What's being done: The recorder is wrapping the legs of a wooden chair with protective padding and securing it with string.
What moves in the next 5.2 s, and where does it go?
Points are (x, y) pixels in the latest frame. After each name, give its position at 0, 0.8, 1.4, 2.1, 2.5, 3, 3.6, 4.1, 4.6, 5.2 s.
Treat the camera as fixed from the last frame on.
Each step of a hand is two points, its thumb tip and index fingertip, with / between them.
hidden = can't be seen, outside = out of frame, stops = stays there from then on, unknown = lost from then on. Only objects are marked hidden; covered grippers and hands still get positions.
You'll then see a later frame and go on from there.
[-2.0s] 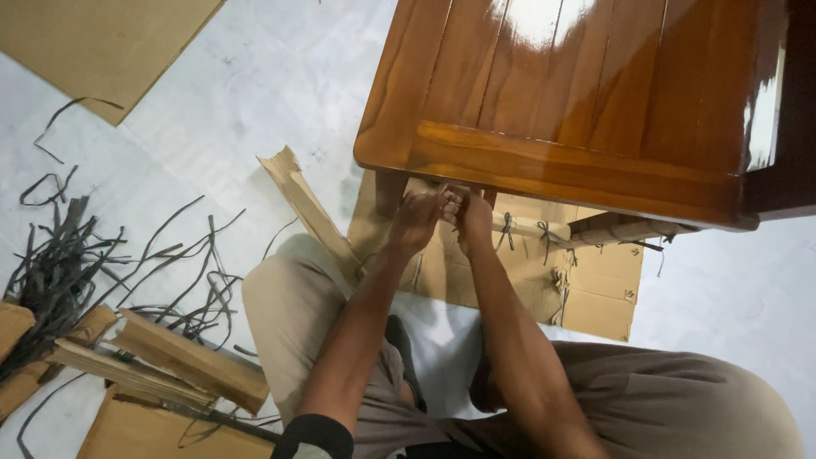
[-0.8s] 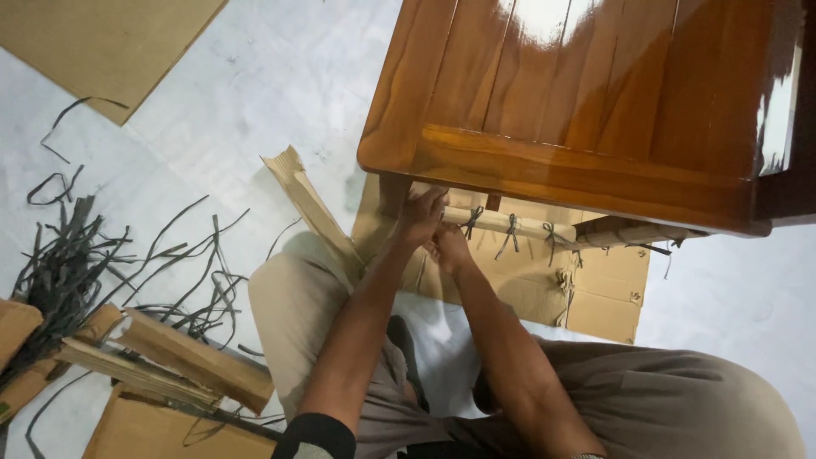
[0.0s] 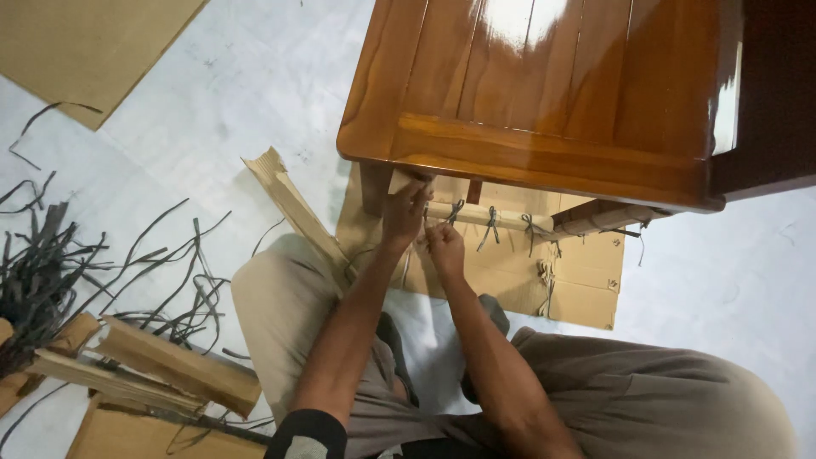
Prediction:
black string: (426, 217) (438, 212) (433, 210) (442, 197) (438, 203) (442, 202) (436, 203) stops
left hand: (426, 188)/(428, 185) (439, 213)/(439, 209) (429, 203)/(435, 197) (433, 199)/(436, 194) (447, 202)/(438, 207) (435, 203)/(438, 198) (428, 192)/(433, 188) (433, 189)/(432, 191) (422, 182)/(424, 185) (430, 190)/(423, 179)
right hand: (428, 227)/(430, 235) (437, 214)/(435, 208) (436, 209)/(435, 218) (439, 218)/(437, 214) (437, 212)/(434, 207) (442, 205)/(448, 210) (440, 211)/(446, 211) (444, 206)/(445, 212) (439, 219)/(440, 225) (435, 219)/(434, 228)

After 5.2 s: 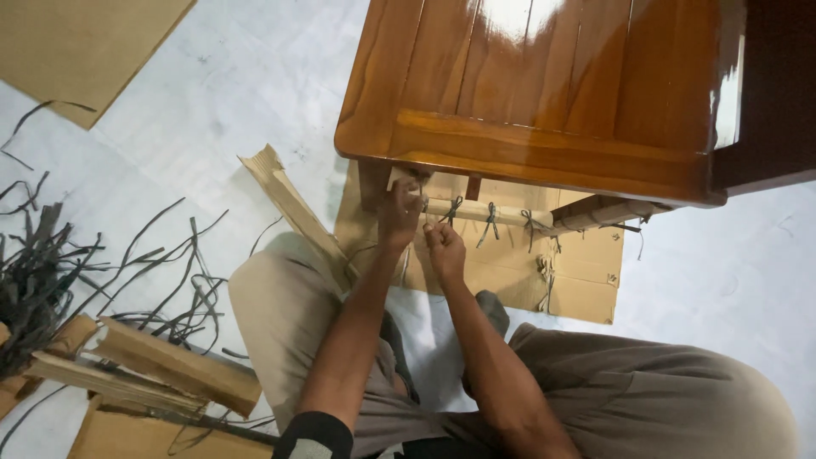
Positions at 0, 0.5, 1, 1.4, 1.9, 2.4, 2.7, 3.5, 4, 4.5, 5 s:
left hand: (422, 196)/(415, 184) (422, 202)/(423, 199) (427, 205)/(428, 203) (428, 207)/(425, 207) (425, 209)/(426, 204) (421, 208)/(425, 204) (422, 208)/(423, 200) (427, 209)/(429, 204) (423, 206)/(426, 204) (421, 201)/(425, 202) (416, 198)/(423, 191)
right hand: (428, 224)/(427, 233) (431, 221)/(427, 211) (429, 216)/(427, 218) (429, 216)/(429, 216) (429, 207)/(440, 205) (427, 212)/(428, 210) (430, 211)/(430, 216) (431, 211)/(431, 219) (429, 219)/(432, 227) (430, 229)/(432, 240) (426, 240)/(433, 250)

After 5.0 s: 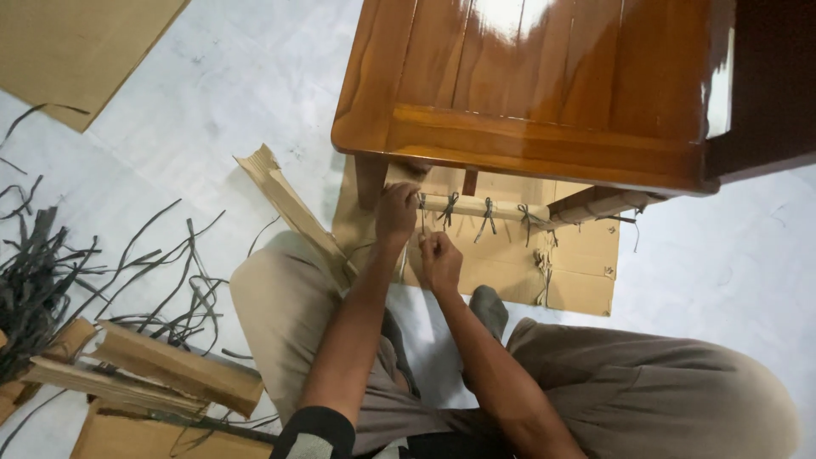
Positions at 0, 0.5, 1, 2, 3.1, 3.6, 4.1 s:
glossy wooden chair: (529, 87) (529, 87) (529, 87) (568, 74) (619, 78) (613, 82) (597, 65)
folded cardboard strip: (291, 210) (291, 210) (291, 210) (291, 210) (291, 210) (291, 210) (378, 244)
black string: (422, 208) (419, 203) (517, 193) stops
left hand: (413, 195)/(420, 189) (397, 191)/(403, 179) (351, 145)/(327, 116) (426, 110)/(383, 70) (502, 187)/(507, 183) (477, 199)/(477, 194) (427, 276)/(432, 272)
right hand: (424, 237)/(430, 247) (456, 222)/(446, 228) (579, 167)/(609, 160) (584, 114)/(664, 114) (699, 109)/(735, 86) (725, 106)/(745, 95) (602, 192)/(585, 191)

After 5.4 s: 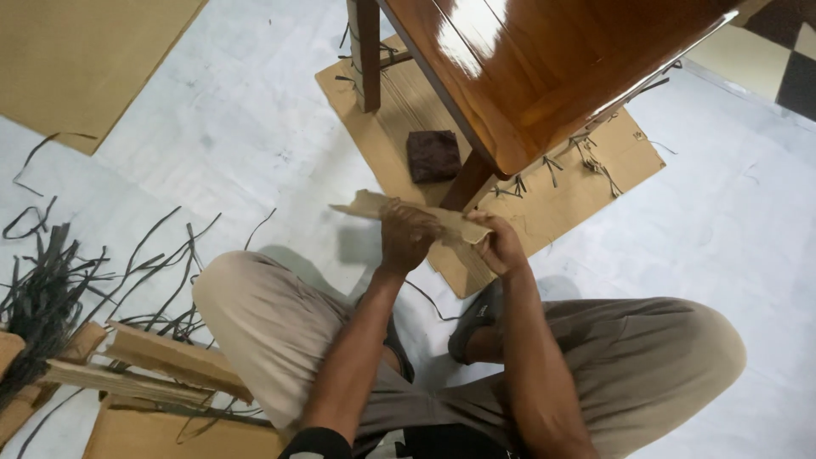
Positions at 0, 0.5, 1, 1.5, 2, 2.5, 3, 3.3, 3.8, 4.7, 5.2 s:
folded cardboard strip: (414, 218) (456, 210) (472, 206) (478, 204) (477, 204) (474, 201) (465, 197) stops
black string: (431, 302) (431, 302) (431, 302) (431, 302) (431, 302) (431, 302) (431, 302) (431, 302) (379, 264) (412, 261) (506, 215)
left hand: (448, 230)/(440, 222) (435, 209)/(433, 201) (452, 193)/(451, 189) (462, 193)/(456, 174) (469, 218)/(459, 181) (466, 212)/(458, 179) (441, 221)/(433, 193) (419, 235)/(413, 219) (365, 240)/(366, 234) (420, 225)/(422, 226) (453, 206)/(432, 178)
right hand: (482, 218)/(471, 212) (517, 217)/(500, 198) (509, 206)/(510, 198) (506, 203)/(511, 193) (497, 208)/(499, 198) (494, 210)/(496, 202) (508, 216)/(495, 215) (458, 253)/(455, 261) (410, 276)/(418, 270) (433, 247)/(435, 253) (540, 236)/(534, 246)

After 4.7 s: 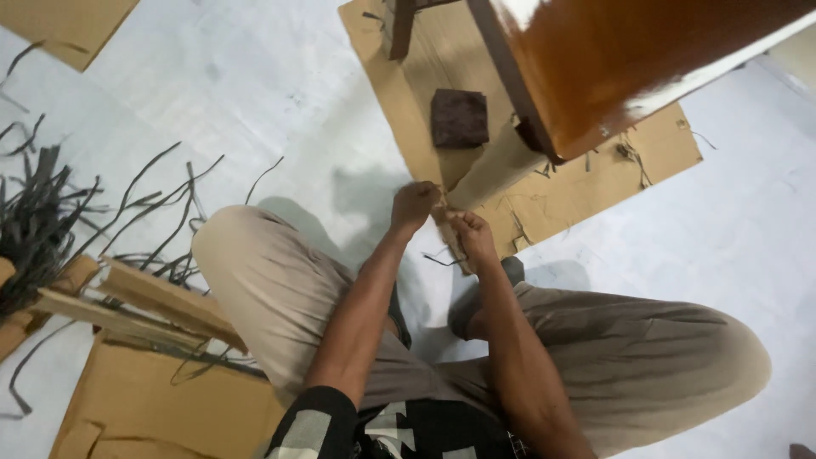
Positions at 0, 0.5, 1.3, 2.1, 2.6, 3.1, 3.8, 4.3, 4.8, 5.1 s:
folded cardboard strip: (491, 172) (491, 172) (513, 151) (505, 165) (512, 156) (523, 142) (533, 140) stops
black string: (445, 229) (545, 189) (566, 165) (571, 191) (577, 217) (542, 156) (565, 184) (571, 170) stops
left hand: (438, 193)/(439, 194) (484, 175)/(462, 143) (511, 174)/(501, 131) (485, 132)/(502, 123) (475, 145)/(484, 120) (506, 161)/(504, 155) (515, 171)/(519, 168) (515, 180)/(525, 175) stops
right hand: (451, 217)/(453, 223) (563, 214)/(555, 224) (536, 165)/(547, 142) (503, 173)/(538, 171) (503, 171)/(529, 166) (510, 161)/(542, 156) (559, 174)/(547, 182) (531, 187)/(527, 185) (535, 192)/(532, 186) (531, 192)/(535, 189)

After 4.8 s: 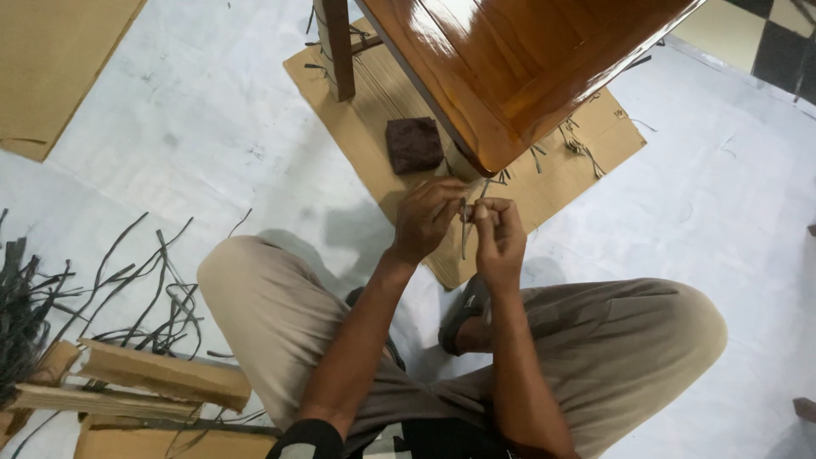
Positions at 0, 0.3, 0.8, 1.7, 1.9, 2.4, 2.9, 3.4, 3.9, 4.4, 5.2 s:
black string: (469, 208) (470, 206) (471, 204) (463, 189) (463, 188) (462, 189) (460, 187) (460, 182) (461, 176) (466, 183) (469, 181)
left hand: (459, 195)/(467, 193) (463, 197)/(468, 194) (466, 196)/(476, 190) (459, 197)/(468, 195) (458, 198)/(465, 195) (457, 195)/(463, 193) (460, 202)/(459, 197) (436, 184)/(437, 188) (434, 174)/(429, 179) (454, 189)/(451, 196) (450, 174)/(447, 185)
right hand: (482, 209)/(479, 204) (477, 210)/(480, 206) (468, 214)/(467, 214) (476, 196)/(475, 196) (474, 199)/(472, 199) (471, 201)/(464, 199) (473, 195)/(469, 208) (484, 184)/(487, 188) (492, 181)/(492, 188) (483, 190)/(479, 190) (500, 178)/(492, 185)

